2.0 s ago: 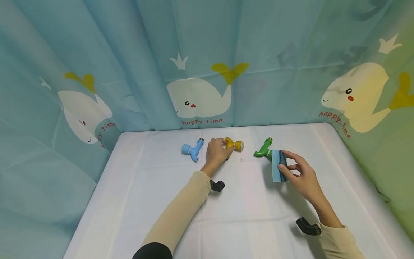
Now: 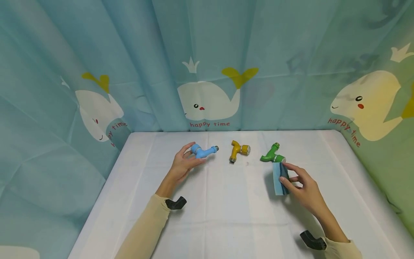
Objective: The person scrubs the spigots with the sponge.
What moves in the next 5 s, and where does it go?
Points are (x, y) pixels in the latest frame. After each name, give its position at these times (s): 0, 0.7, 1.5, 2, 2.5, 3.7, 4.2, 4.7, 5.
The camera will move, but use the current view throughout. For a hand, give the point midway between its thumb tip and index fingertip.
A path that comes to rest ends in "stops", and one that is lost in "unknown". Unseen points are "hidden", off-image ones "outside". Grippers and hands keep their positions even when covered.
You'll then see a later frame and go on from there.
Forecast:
blue spigot: (202, 152) (203, 156) (201, 156) (204, 158) (212, 158) (214, 158) (212, 155) stops
blue sponge with dark scouring side: (280, 178) (280, 179) (279, 179) (278, 180) (243, 169) (231, 164) (228, 160) (228, 159) (230, 163)
left hand: (199, 151) (200, 153) (199, 151) (200, 154) (206, 154) (210, 157) (208, 154) (208, 152) (206, 151)
right hand: (283, 173) (283, 174) (281, 174) (280, 174) (245, 163) (226, 160) stops

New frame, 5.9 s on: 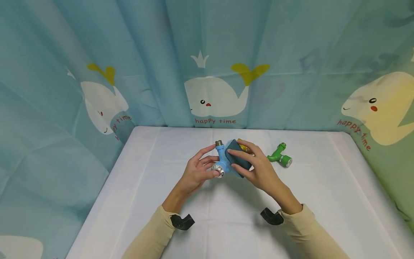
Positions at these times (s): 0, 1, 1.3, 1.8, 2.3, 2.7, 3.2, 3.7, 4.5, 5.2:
blue spigot: (221, 160) (224, 163) (225, 161) (225, 168) (224, 167) (223, 165) (225, 174) (230, 168) (230, 177) (230, 171)
blue sponge with dark scouring side: (237, 158) (237, 158) (240, 165) (241, 177) (239, 175) (243, 159) (239, 158) (248, 148) (247, 162) (245, 165)
left hand: (217, 158) (223, 163) (223, 164) (227, 169) (227, 168) (225, 164) (226, 164) (229, 168) (233, 179) (228, 170)
right hand: (231, 160) (230, 166) (233, 165) (236, 171) (235, 170) (239, 167) (236, 165) (243, 150) (244, 156) (241, 159)

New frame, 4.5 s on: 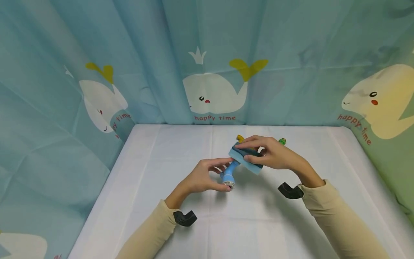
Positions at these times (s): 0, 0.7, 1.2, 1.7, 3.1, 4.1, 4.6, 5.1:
blue spigot: (230, 173) (229, 167) (224, 158) (225, 161) (225, 167) (226, 177) (224, 173) (227, 180)
blue sponge with dark scouring side: (246, 158) (244, 162) (240, 170) (239, 166) (242, 167) (242, 175) (243, 180) (242, 183)
left hand: (232, 175) (227, 166) (223, 159) (224, 160) (222, 165) (222, 173) stops
right hand: (243, 152) (241, 156) (236, 160) (233, 159) (233, 160) (233, 168) (231, 175) (231, 177)

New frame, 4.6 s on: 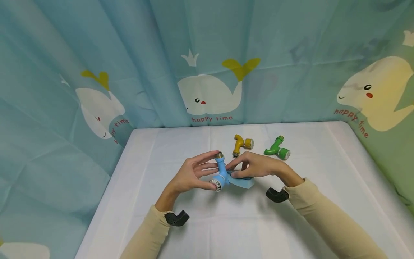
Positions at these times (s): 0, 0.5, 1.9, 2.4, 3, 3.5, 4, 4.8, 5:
blue spigot: (221, 173) (224, 180) (210, 153) (224, 152) (217, 149) (209, 146) (208, 147) (202, 145) (203, 146)
blue sponge with dark scouring side: (241, 179) (240, 182) (234, 160) (229, 163) (231, 158) (226, 170) (231, 162) (224, 161) (225, 157)
left hand: (217, 171) (219, 174) (201, 150) (222, 158) (211, 155) (201, 152) (201, 147) (198, 140) (199, 140)
right hand: (229, 175) (229, 177) (231, 151) (227, 150) (231, 144) (227, 155) (231, 153) (221, 155) (222, 154)

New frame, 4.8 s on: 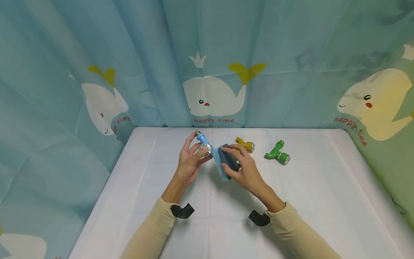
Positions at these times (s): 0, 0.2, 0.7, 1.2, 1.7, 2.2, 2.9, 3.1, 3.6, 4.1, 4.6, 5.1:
blue spigot: (205, 145) (206, 147) (209, 154) (212, 157) (214, 160) (217, 166) (214, 157) (212, 157) (215, 160) (210, 154) (208, 156) (207, 161)
blue sponge with dark scouring side: (226, 162) (227, 159) (228, 166) (236, 158) (236, 160) (239, 163) (235, 155) (233, 162) (235, 162) (238, 160) (248, 165) (248, 168)
left hand: (201, 140) (202, 140) (206, 143) (208, 148) (211, 153) (213, 157) (208, 152) (208, 151) (211, 155) (207, 149) (199, 146) (200, 151)
right hand: (224, 156) (224, 155) (225, 161) (235, 153) (235, 154) (235, 158) (237, 150) (236, 152) (236, 155) (241, 152) (251, 156) (250, 159)

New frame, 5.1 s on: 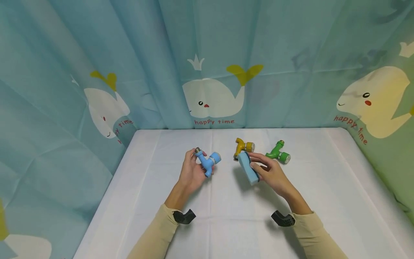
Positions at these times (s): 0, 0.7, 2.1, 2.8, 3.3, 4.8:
blue spigot: (207, 162) (217, 164) (215, 156) (215, 155) (215, 160) (217, 161)
blue sponge with dark scouring side: (248, 168) (248, 168) (234, 162) (235, 158) (225, 156) (234, 161)
left hand: (200, 152) (213, 158) (211, 157) (211, 157) (214, 158) (215, 164)
right hand: (249, 159) (249, 160) (229, 161) (230, 156) (226, 154) (229, 157)

